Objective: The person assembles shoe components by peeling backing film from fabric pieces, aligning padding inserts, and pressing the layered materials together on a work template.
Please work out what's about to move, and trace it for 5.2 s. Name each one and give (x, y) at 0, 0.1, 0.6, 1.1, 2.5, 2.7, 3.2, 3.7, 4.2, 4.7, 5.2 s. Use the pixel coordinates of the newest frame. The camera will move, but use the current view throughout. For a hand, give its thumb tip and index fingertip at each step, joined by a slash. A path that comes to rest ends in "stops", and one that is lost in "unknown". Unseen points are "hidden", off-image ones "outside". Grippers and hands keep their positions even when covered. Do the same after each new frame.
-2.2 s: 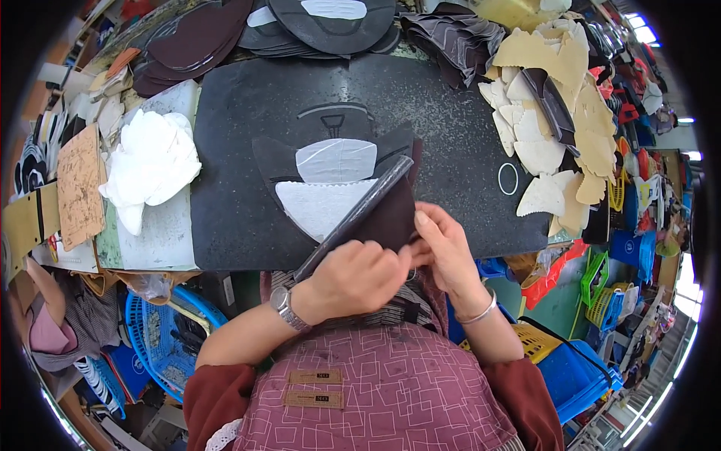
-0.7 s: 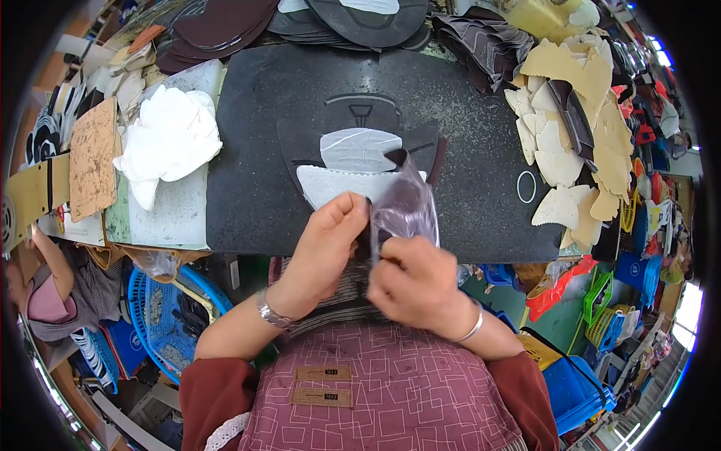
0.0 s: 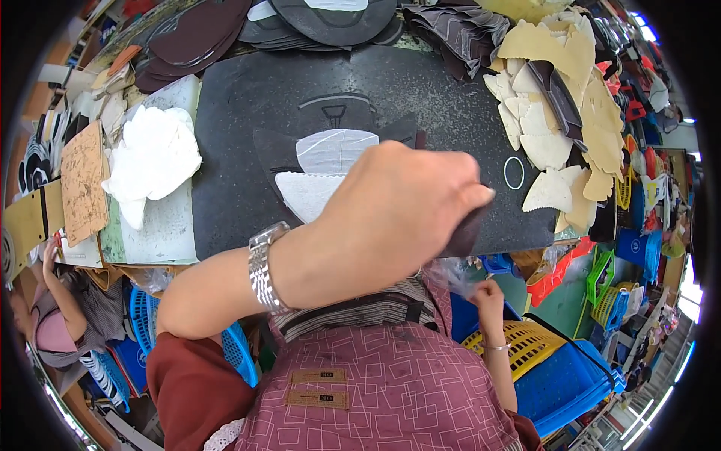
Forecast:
maroon fabric piece: (464, 235) (443, 199) (370, 260) (330, 242) (342, 177) (336, 161) (254, 164) stops
gray shoe upper with white patch: (335, 11) (335, 11) (335, 11) (335, 11) (335, 11) (335, 11) (335, 11) (325, 5) (326, 107) (325, 153) (335, 144)
white padding insert: hidden hidden hidden hidden hidden hidden hidden hidden hidden (130, 155) (260, 192)
left hand: (477, 202)/(453, 202) (489, 254)/(475, 234) (267, 263)/(349, 256) (277, 225)/(280, 209) (310, 192)/(312, 175) (337, 214)/(349, 183) (388, 230)/(392, 155) (320, 171)/(306, 107) (155, 182)/(151, 159) (105, 163)/(102, 160) (267, 222)/(242, 179)
right hand: (479, 287)/(480, 283) (477, 312)/(470, 298) (466, 236)/(382, 227) (431, 235)/(410, 221) (402, 153)/(400, 154) (404, 152)/(403, 153) (418, 129)/(435, 114) (343, 53)/(347, 13) (346, 183)/(321, 166) (300, 238)/(277, 209) (270, 210)/(269, 207)

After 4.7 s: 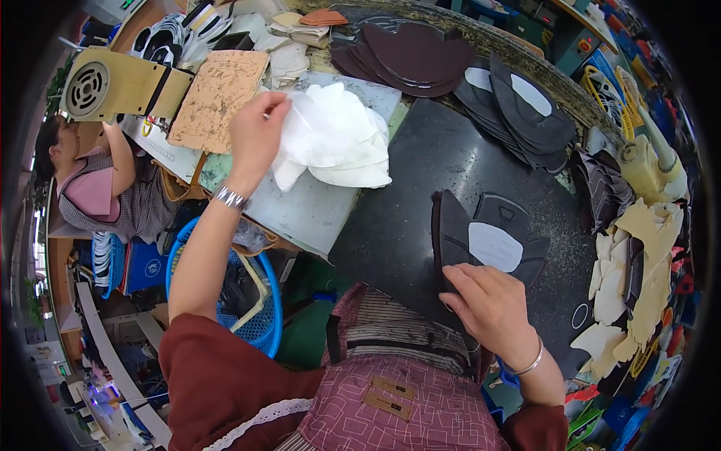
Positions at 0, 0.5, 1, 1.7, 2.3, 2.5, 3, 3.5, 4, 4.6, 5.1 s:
maroon fabric piece: (633, 271) (633, 271) (633, 271) (633, 271) (633, 271) (632, 265) (549, 290) (514, 318) (552, 385) (515, 311) (506, 296)
white padding insert: (315, 122) (484, 272) (520, 287) (487, 287) (488, 280) stops
left hand: (287, 109)/(282, 103) (464, 289)/(477, 255) (483, 312)/(498, 293) (461, 273)/(460, 218) (455, 349)/(494, 296) (458, 349)/(496, 297) (542, 321)/(536, 254) (523, 280)/(537, 268) (521, 379)/(543, 359) (491, 318)/(506, 294) (511, 265)/(504, 257)
right hand: (447, 300)/(449, 272) (478, 285)/(470, 279) (492, 386)/(502, 368) (506, 287)/(505, 286) (534, 280)/(542, 287) (624, 284)/(634, 283) (533, 334)/(548, 323) (525, 326)/(517, 311) (525, 403)/(519, 400) (475, 324)/(482, 330) (511, 362)/(524, 356)

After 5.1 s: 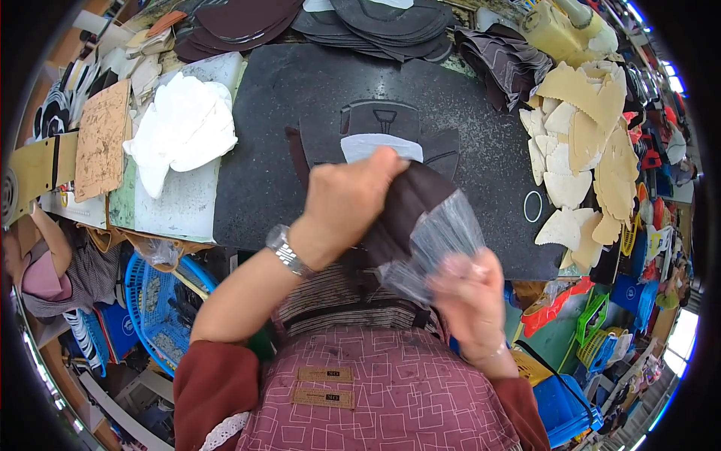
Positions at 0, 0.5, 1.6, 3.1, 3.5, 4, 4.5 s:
maroon fabric piece: (408, 209) (469, 243) (402, 271) (380, 241) (372, 197) (373, 190) (364, 177)
left hand: (400, 170)/(388, 164) (473, 315)/(488, 290) (354, 263)/(377, 226) (307, 220)/(307, 210) (303, 148)/(301, 155) (308, 139)/(298, 147) (390, 225)/(415, 198)
right hand: (451, 287)/(467, 275) (464, 333)/(462, 293) (489, 252)/(421, 235) (448, 245)/(451, 234) (456, 190)/(456, 188) (445, 165)/(443, 170) (442, 155)/(440, 164)

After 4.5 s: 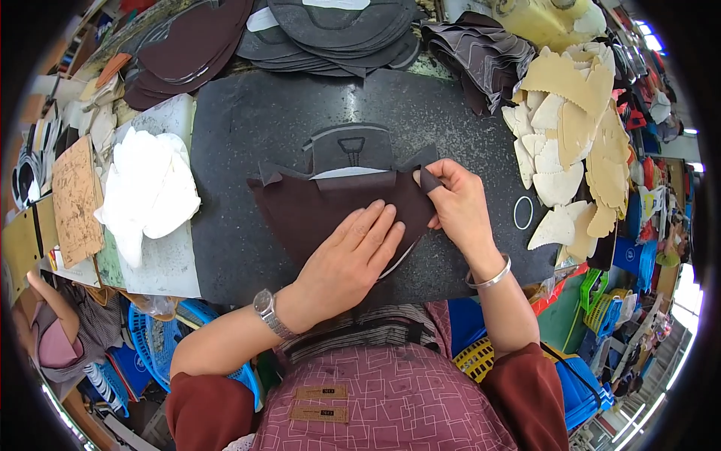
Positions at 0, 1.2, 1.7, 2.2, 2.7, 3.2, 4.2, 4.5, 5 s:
maroon fabric piece: (338, 214) (340, 203) (184, 47) (170, 51) stops
gray shoe upper with white patch: (350, 156) (342, 125) hidden hidden hidden hidden hidden hidden hidden
gray shoe upper with white patch: (339, 14) (339, 14) (336, 5) (344, 194) (357, 189) stops
white padding insert: hidden hidden hidden hidden (52, 237) (107, 230) (342, 297) (381, 256) (350, 245)
left hand: (372, 260)/(394, 230) (301, 211)/(296, 183) (145, 87)/(125, 80) (159, 182)/(157, 177) (28, 252)/(31, 246) (130, 249)/(134, 224) (326, 290)/(315, 269) (322, 264)/(247, 172) (307, 228)/(287, 174)
right hand: (419, 176)/(418, 183) (399, 214)/(407, 162) (336, 60)/(338, 40) (345, 278)/(336, 265) (178, 216)/(170, 200) (166, 267)/(146, 233) (404, 353)/(402, 293) (449, 255)/(428, 229) (389, 226)/(395, 225)

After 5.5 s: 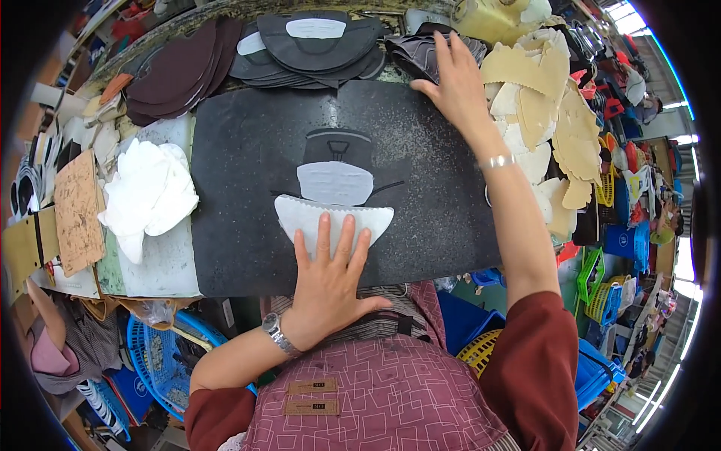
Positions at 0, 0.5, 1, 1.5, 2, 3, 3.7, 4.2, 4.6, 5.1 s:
maroon fabric piece: hidden hidden hidden hidden (429, 40) outside (419, 235) (481, 275) (411, 258) (412, 250)
stack of film-backed maroon fabric: (426, 56) (444, 65) (432, 61) (427, 56) (432, 69) (427, 59) stops
left hand: (385, 307)/(361, 233) (438, 57)/(414, 9) (416, 13)/outside (416, 30)/(417, 15) (397, 46)/(390, 30) outside (414, 286)/(426, 272) (437, 318)/(445, 281) (373, 255)/(384, 240) (368, 205)/(364, 212)
right hand: (417, 75)/(433, 34) (459, 65)/(484, 42) (478, 63)/(490, 50) (465, 62)/(464, 50) (444, 76)/(447, 84) (423, 95)/(432, 74) (448, 278)/(443, 290) (443, 294)/(453, 303) (392, 274)/(401, 281) (379, 292)/(379, 295)

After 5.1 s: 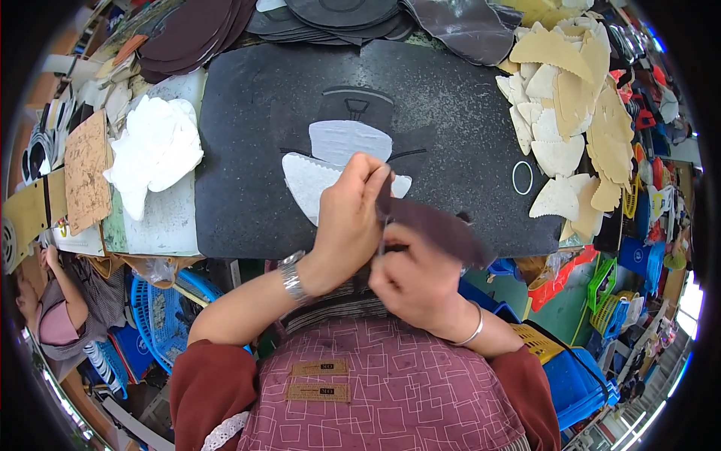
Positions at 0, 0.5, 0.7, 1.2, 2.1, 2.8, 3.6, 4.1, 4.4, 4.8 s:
maroon fabric piece: (428, 228) (369, 237) (444, 244) (385, 258) (381, 251) (357, 227) (331, 231) (348, 179) (351, 178) (346, 169)
clear backing film: (383, 242) (468, 290) hidden hidden hidden hidden hidden hidden hidden hidden
left hand: (385, 172)/(380, 180) (425, 150)/(412, 165) (445, 318)/(459, 291) (296, 256)/(377, 248) (276, 219)/(283, 214) (272, 200)/(279, 191) (259, 198)/(254, 198) (273, 131)/(269, 137) (278, 133)/(273, 130) (350, 214)/(371, 173)
right hand: (387, 269)/(386, 273) (492, 299)/(494, 287) (494, 292)/(454, 255) (472, 225)/(378, 215) (490, 250)/(479, 232) (452, 218)/(442, 211) (416, 226)/(415, 216) (419, 159)/(419, 164) (415, 153)/(417, 161) (435, 151)/(448, 136)

